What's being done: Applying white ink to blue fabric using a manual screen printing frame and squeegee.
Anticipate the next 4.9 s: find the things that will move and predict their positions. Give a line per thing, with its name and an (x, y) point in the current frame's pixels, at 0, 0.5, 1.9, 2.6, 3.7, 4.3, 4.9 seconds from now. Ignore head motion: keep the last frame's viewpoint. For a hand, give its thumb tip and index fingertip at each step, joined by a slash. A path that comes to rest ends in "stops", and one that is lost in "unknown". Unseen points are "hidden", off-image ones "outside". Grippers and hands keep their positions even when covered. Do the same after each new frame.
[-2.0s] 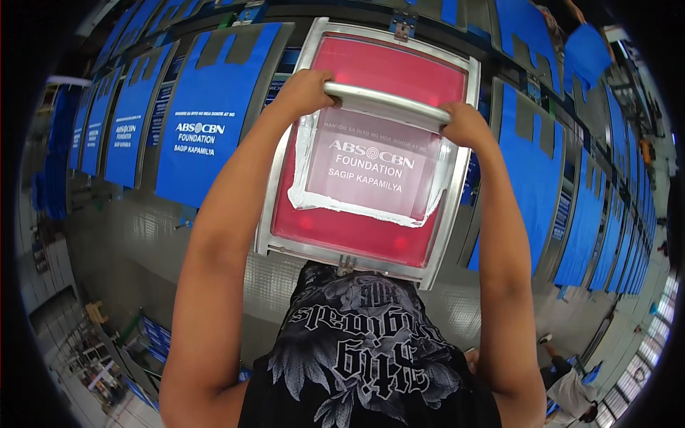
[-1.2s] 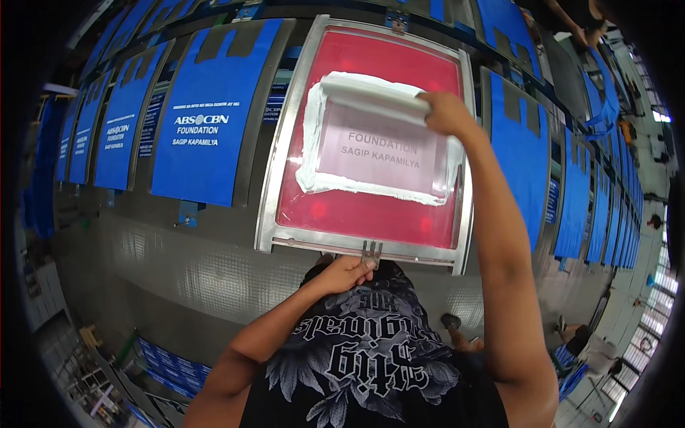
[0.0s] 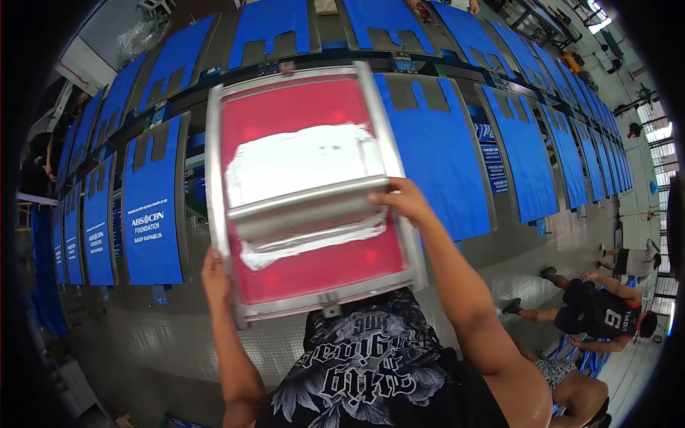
red screen printing frame with aluminum border: (307, 187) (422, 168) (424, 167) (424, 167) (424, 167) (408, 174) (423, 169)
metal-handled squeegee: (309, 211) (436, 187) (432, 148) (427, 141) (425, 138) (411, 126) (450, 215)
left hand: (215, 251)/(216, 245) (357, 218)/(346, 212) (396, 163)/(398, 149) (397, 148)/(390, 140) (399, 147)/(388, 138) (448, 270)/(444, 283) (460, 263)/(459, 278)
right hand: (371, 200)/(372, 190) (484, 184)/(480, 177) (472, 152)/(465, 142) (470, 143)/(459, 137) (467, 140)/(455, 134) (459, 124)/(445, 115) (483, 216)/(469, 206)

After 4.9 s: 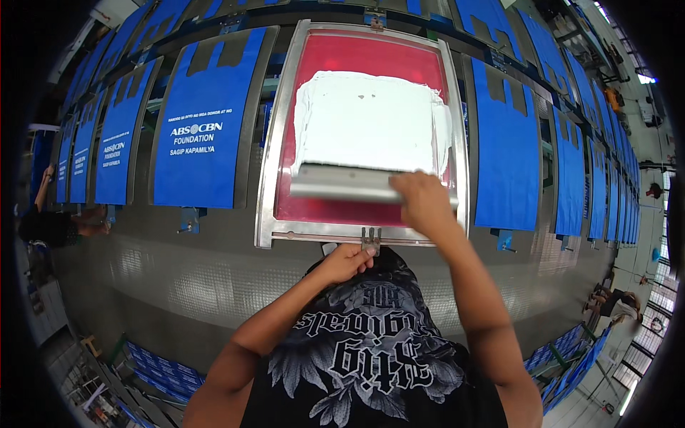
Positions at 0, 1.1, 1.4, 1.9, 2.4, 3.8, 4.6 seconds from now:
red screen printing frame with aluminum border: (367, 132) (427, 141) (501, 158) (500, 164) (502, 167) (504, 158) (504, 158)
metal-handled squeegee: (366, 185) (433, 164) (509, 180) (506, 173) (507, 179) (512, 150) (511, 195)
left hand: (374, 248)/(370, 265) (317, 179)/(307, 170) (437, 182)/(426, 174) (439, 178)/(425, 172) (446, 181)/(430, 172) (484, 145)/(481, 135) (480, 199)/(485, 186)
right hand: (411, 199)/(395, 181) (488, 173)/(485, 166) (546, 193)/(543, 187) (540, 184)/(536, 177) (540, 191)/(537, 183) (541, 165)/(536, 155) (537, 205)/(532, 195)

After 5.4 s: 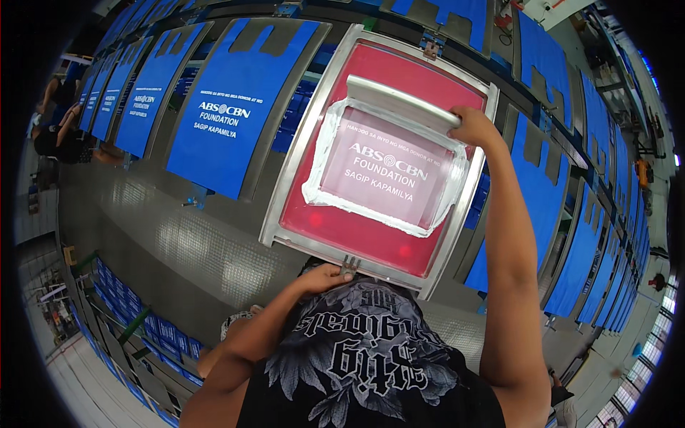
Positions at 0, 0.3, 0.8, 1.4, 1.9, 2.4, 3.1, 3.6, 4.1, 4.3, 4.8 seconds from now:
red screen printing frame with aluminum border: (383, 162) (387, 161) (388, 157) (384, 161) (503, 218) (505, 220) (506, 223) (504, 217) stops
metal-handled squeegee: (402, 107) (397, 115) (366, 217) (381, 180) (510, 246) (515, 239) (511, 250) (532, 214) (510, 267) (533, 206) (531, 207)
left hand: (352, 278)/(345, 286) (358, 282)/(345, 295) (354, 271)/(340, 283) (269, 165)/(272, 162) (435, 225)/(424, 209) (454, 230)/(441, 216) (468, 240)/(456, 219) (502, 209)/(511, 198) (475, 263)/(486, 252) (510, 204)/(509, 191) (512, 199)/(510, 185)
right hand: (455, 135)/(448, 118) (449, 145)/(437, 125) (416, 248)/(415, 225) (433, 206)/(437, 192) (542, 272)/(544, 261) (547, 260)/(547, 250) (543, 270)/(545, 261) (550, 236)/(551, 226) (532, 284)/(533, 272) (553, 230)/(551, 218) (553, 227)/(550, 215)

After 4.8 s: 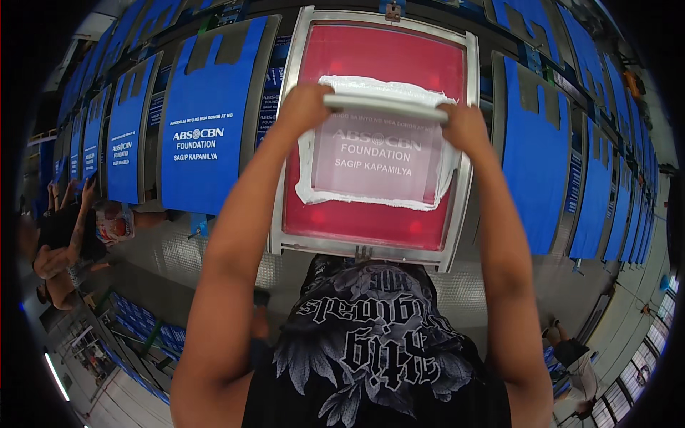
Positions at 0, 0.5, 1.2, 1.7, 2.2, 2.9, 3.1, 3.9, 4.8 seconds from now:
red screen printing frame with aluminum border: (376, 134) (376, 134) (371, 139) (375, 135) (372, 130) (475, 156) (512, 173) (511, 176) (513, 169)
metal-handled squeegee: (384, 108) (384, 133) (374, 82) (369, 204) (370, 181) (489, 190) (523, 205) (524, 192) (529, 170)
left hand: (337, 109)/(331, 95) (334, 137)/(332, 122) (365, 264)/(361, 276) (373, 267)/(367, 281) (357, 259)/(341, 258) (383, 196)/(376, 182) (451, 206)/(442, 192) (458, 197)/(445, 188) (496, 173)/(505, 158)
right hand: (448, 125)/(438, 110) (447, 152)/(437, 136) (438, 98)/(428, 79) (417, 220)/(400, 203) (432, 198)/(436, 177) (538, 211)/(537, 199) (560, 224)/(559, 212) (560, 209)/(558, 198) (553, 185)/(551, 175)

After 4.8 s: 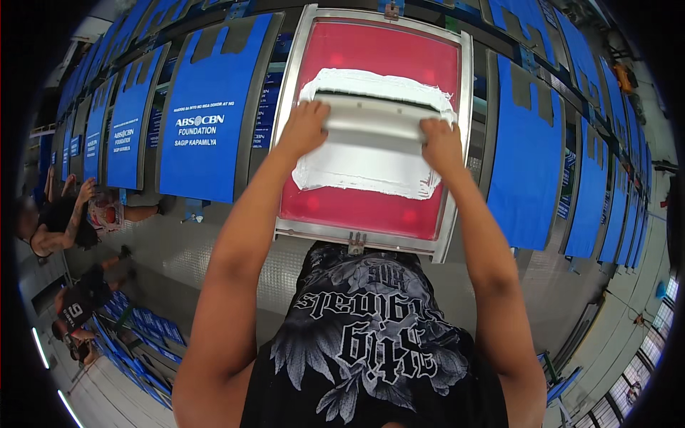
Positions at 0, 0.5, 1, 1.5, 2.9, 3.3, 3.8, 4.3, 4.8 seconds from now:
red screen printing frame with aluminum border: (375, 129) (375, 129) (375, 129) (375, 129) (376, 128) (371, 135) (383, 134) (500, 164) (497, 166)
metal-handled squeegee: (375, 120) (376, 152) (368, 160) (368, 188) (361, 204) (371, 166) (388, 156) (517, 192) (515, 181)
left hand: (321, 128)/(327, 110) (322, 154)/(326, 137) (312, 162)/(317, 153) (313, 190)/(318, 173) (364, 253)/(360, 269) (357, 251)/(340, 255) (274, 169)/(272, 158) (445, 187)/(432, 175) (447, 178)/(431, 169)
right hand: (431, 138)/(424, 125) (438, 172)/(430, 150) (432, 178)/(422, 164) (430, 206)/(419, 187) (409, 217)/(396, 201) (435, 187)/(441, 167) (452, 172)/(452, 162) (554, 210)/(553, 200) (551, 199)/(550, 188)

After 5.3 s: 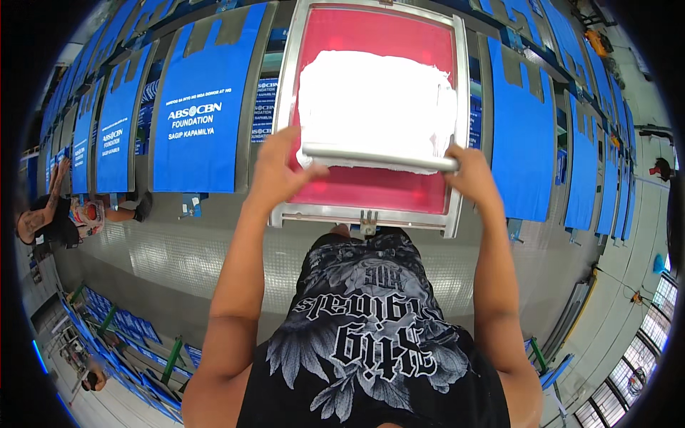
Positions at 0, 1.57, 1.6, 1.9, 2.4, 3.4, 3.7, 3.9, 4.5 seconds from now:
red screen printing frame with aluminum border: (372, 110) (372, 110) (372, 110) (372, 110) (372, 110) (371, 104) (363, 108) (356, 108) (491, 138)
metal-handled squeegee: (378, 159) (382, 69) (383, 74) (375, 160) (375, 47) (372, 176) (373, 138) (367, 122) (516, 164)
left hand: (313, 156)/(304, 127) (333, 84)/(329, 74) (336, 78)/(330, 68) (316, 164)/(320, 151) (326, 67)/(306, 37) (372, 231)/(366, 246) (357, 225)/(338, 231) (254, 146)/(252, 146) (443, 159)/(432, 150)
right hand: (451, 175)/(449, 158) (445, 99)/(434, 86) (447, 93)/(435, 79) (442, 173)/(430, 156) (451, 63)/(435, 51) (414, 188)/(407, 172) (434, 153)/(435, 140) (423, 132)/(427, 128) (554, 182)/(551, 172)

